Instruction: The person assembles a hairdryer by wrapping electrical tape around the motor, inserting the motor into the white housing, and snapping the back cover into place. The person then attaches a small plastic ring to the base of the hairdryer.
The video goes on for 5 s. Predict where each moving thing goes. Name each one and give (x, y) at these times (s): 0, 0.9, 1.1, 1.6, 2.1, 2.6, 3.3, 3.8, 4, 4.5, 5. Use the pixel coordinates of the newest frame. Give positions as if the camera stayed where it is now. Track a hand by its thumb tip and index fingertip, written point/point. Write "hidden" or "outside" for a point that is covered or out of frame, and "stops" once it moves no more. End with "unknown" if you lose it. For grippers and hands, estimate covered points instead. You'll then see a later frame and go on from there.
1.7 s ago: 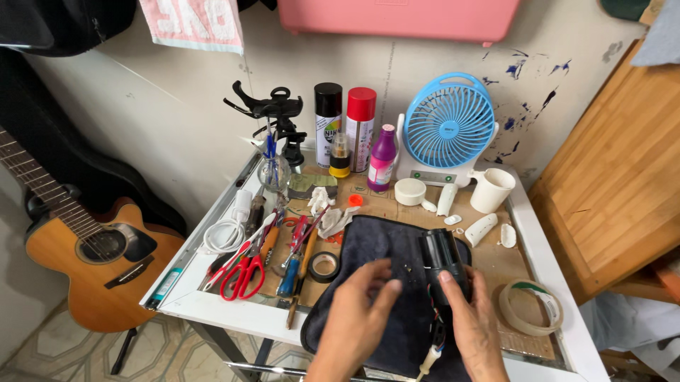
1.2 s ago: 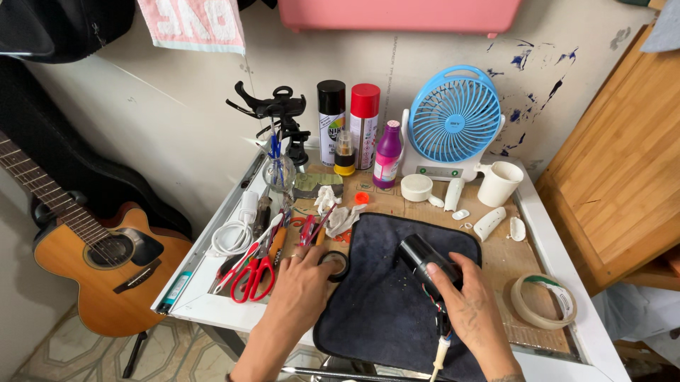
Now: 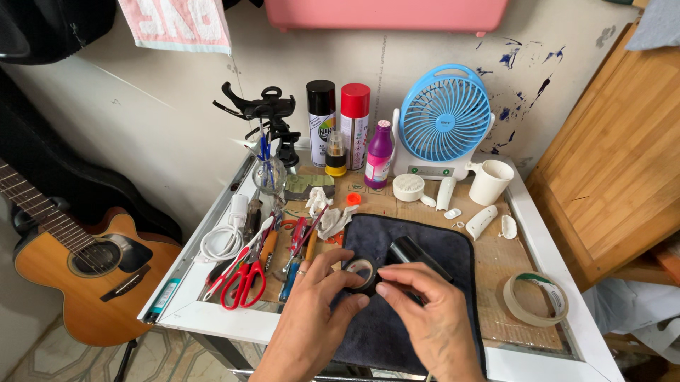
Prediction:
black cylindrical hairdryer motor with wires: (419, 260) (419, 260) (419, 260) (415, 268) (414, 265) (414, 259) (428, 262) (432, 257) (436, 256) (450, 259) (455, 263)
black electrical tape roll: (360, 275) (362, 307) (364, 302) (369, 291) (393, 287) (396, 286) (399, 278) (414, 281) (417, 279) (416, 274) (415, 267)
left hand: (363, 303)/(358, 285) (371, 329)/(362, 315) (375, 322)/(363, 308) (386, 294)/(379, 294) (399, 263)/(388, 286) (403, 259)/(394, 281) (430, 276)/(416, 286) (444, 292)/(422, 277) (439, 285)/(422, 282) (438, 275)/(420, 278) (436, 262)/(415, 271)
right hand: (380, 290)/(381, 274) (387, 318)/(395, 315) (393, 317)/(398, 311) (433, 249)/(428, 261) (435, 247)/(431, 258) (407, 262)/(414, 274) (438, 259)/(426, 252) (443, 270)/(440, 249) (446, 267)/(440, 249) (460, 264)/(451, 248) (471, 265)/(453, 253)

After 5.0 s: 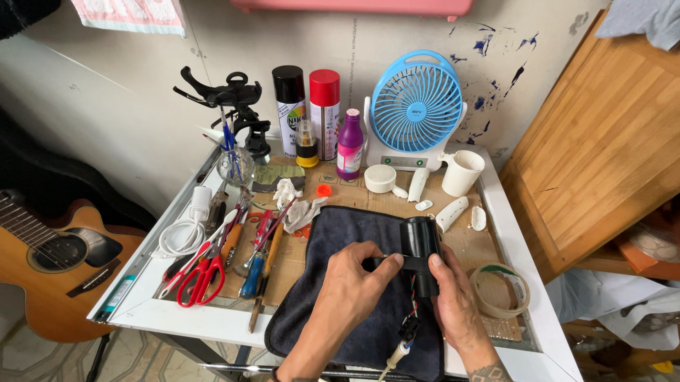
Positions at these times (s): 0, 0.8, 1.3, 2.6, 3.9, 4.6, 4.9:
black cylindrical hairdryer motor with wires: (421, 256) (424, 255) (408, 257) (406, 259) (359, 283) (370, 265) (385, 257)
black electrical tape roll: (377, 262) (383, 257) (374, 270) (378, 279) (372, 220) (364, 230) (366, 256)
left hand: (398, 257)/(380, 266) (404, 263)/(391, 231) (397, 265)/(390, 247) (388, 302)/(384, 275) (346, 193)/(357, 188) (366, 244)/(370, 242) (361, 279)/(369, 275)
right hand: (438, 258)/(422, 244) (446, 255)/(415, 252) (435, 256)/(408, 260) (442, 262)/(424, 264) (375, 296)/(384, 265) (369, 274)/(385, 252) (377, 264)/(393, 242)

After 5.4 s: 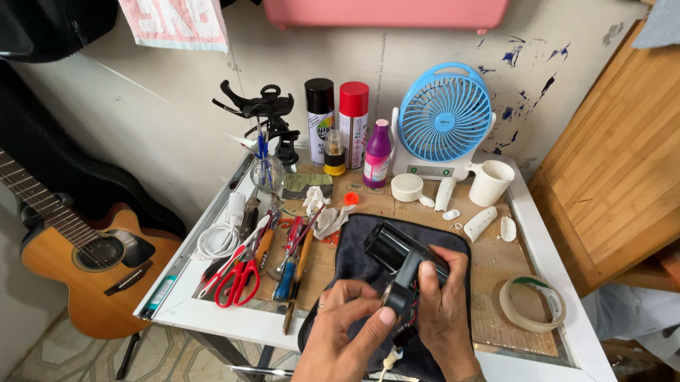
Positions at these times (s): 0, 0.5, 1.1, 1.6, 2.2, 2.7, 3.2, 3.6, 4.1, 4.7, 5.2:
black cylindrical hairdryer motor with wires: (402, 255) (409, 256) (404, 271) (396, 281) (369, 312) (374, 304) (372, 293) (371, 279) (391, 275) (385, 256) (390, 256)
black electrical tape roll: (396, 300) (383, 292) (373, 292) (405, 248) (391, 257) (379, 265) (377, 217) (375, 218) (375, 253) (368, 302) (356, 279)
left hand: (391, 319)/(389, 311) (388, 312)/(377, 298) (385, 299)/(385, 292) (369, 262)/(382, 253) (404, 265)/(395, 284) (389, 251)/(376, 261) (372, 197)/(380, 210) (375, 200)/(386, 220) (374, 252)/(362, 280) (373, 309)/(361, 313) (380, 278)/(357, 284)
right hand: (430, 265)/(434, 251) (453, 265)/(436, 258) (451, 268)/(431, 258) (433, 277)/(422, 263) (393, 316)/(394, 287) (393, 323)/(399, 284) (391, 307)/(399, 277) (386, 289)/(396, 264) (384, 281)/(398, 258) (418, 262)/(414, 255) (430, 262)/(402, 268)

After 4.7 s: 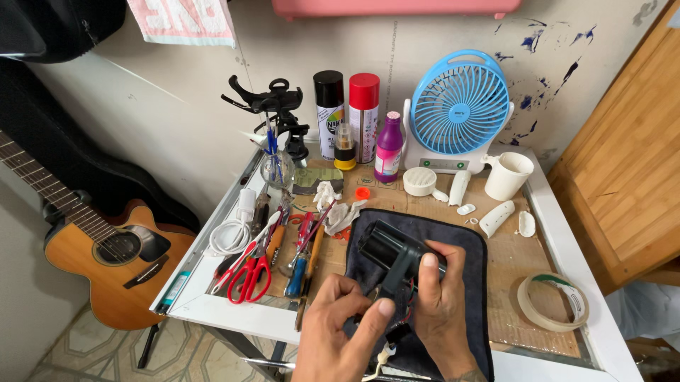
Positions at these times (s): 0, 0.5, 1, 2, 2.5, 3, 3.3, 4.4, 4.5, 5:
black cylindrical hairdryer motor with wires: (397, 253) (403, 252) (410, 261) (415, 260) (424, 260) (429, 261) (426, 261) (426, 263) (425, 262) (417, 269)
black electrical tape roll: (380, 306) (368, 281) (356, 258) (334, 218) stops
red-handled scissors: (254, 270) (254, 270) (254, 270) (256, 264) (273, 289) (379, 320) (381, 316) (323, 252) (325, 249) (318, 264)
left hand: (386, 309)/(374, 313) (392, 277)/(369, 282) (396, 292)/(378, 260) (254, 279)/(242, 269) (280, 303)/(283, 273) (386, 342)/(390, 318) (387, 336)/(390, 312) (316, 256)/(310, 248) (324, 250)/(320, 241) (419, 266)/(406, 260)
right hand: (432, 259)/(428, 251) (445, 258)/(415, 264) (409, 294)/(411, 271) (424, 252)/(410, 257) (434, 250)/(418, 260) (437, 253)/(420, 257) (436, 253)/(420, 255) (449, 257)/(418, 256) (448, 259)/(418, 257) (431, 266)/(413, 258)

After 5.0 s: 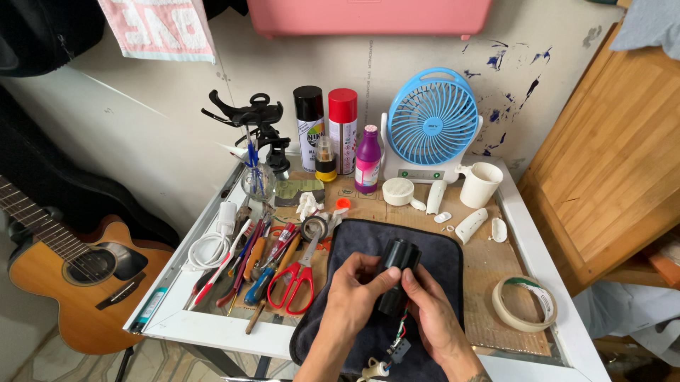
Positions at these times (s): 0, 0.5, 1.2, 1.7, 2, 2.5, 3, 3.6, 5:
black cylindrical hairdryer motor with wires: (395, 275) (394, 280) (412, 276) (414, 278) (393, 275) (380, 271) (383, 265) (382, 263) (377, 271)
white hairdryer housing: (479, 185) (479, 185) (479, 185) (479, 185) (479, 185) (479, 185) (481, 179) (426, 202) (438, 242)
left hand: (396, 271)/(384, 266) (375, 264)/(381, 270) (372, 273)/(390, 270) (375, 277)/(376, 251) (402, 293)/(384, 256) (375, 270)/(371, 253) (375, 265)/(375, 246) (374, 263)/(373, 244) (353, 267)/(379, 273)
right hand: (408, 271)/(392, 264) (406, 273)/(390, 262) (442, 260)/(410, 263) (435, 263)/(405, 262) (422, 258)/(413, 245) (484, 219)/(493, 208) (468, 176)/(506, 151) (416, 226)/(446, 188) (461, 256)/(442, 235)

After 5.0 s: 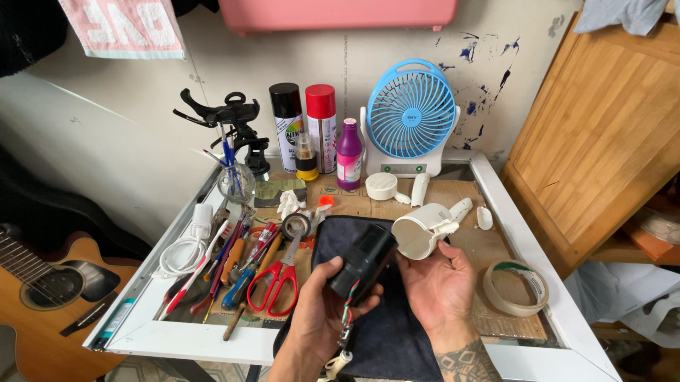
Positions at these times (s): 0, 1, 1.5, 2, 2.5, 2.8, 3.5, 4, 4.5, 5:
black cylindrical hairdryer motor with wires: (362, 263) (379, 262) (389, 271) (361, 271) (388, 256) (397, 251) (364, 254) (359, 253) (370, 251) (371, 249)
white hairdryer housing: (423, 231) (432, 231) (437, 235) (405, 244) (377, 258) (378, 252) (408, 244) (398, 252) (406, 251) (402, 246)
left hand: (336, 260)/(364, 266) (365, 283)/(365, 260) (381, 292)/(365, 261) (340, 259)/(356, 257) (326, 257)/(351, 252) (324, 249)/(335, 232) (369, 265)/(332, 224) (378, 261)/(342, 229) (381, 265)/(357, 223) (387, 273)/(358, 231)
right hand: (446, 242)/(426, 224) (454, 249)/(424, 220) (470, 237)/(432, 211) (426, 261)/(424, 213) (372, 289)/(393, 226) (379, 283)/(395, 222) (439, 234)/(404, 224) (419, 240)/(396, 229) (422, 237)/(399, 224) (420, 235)/(396, 222)

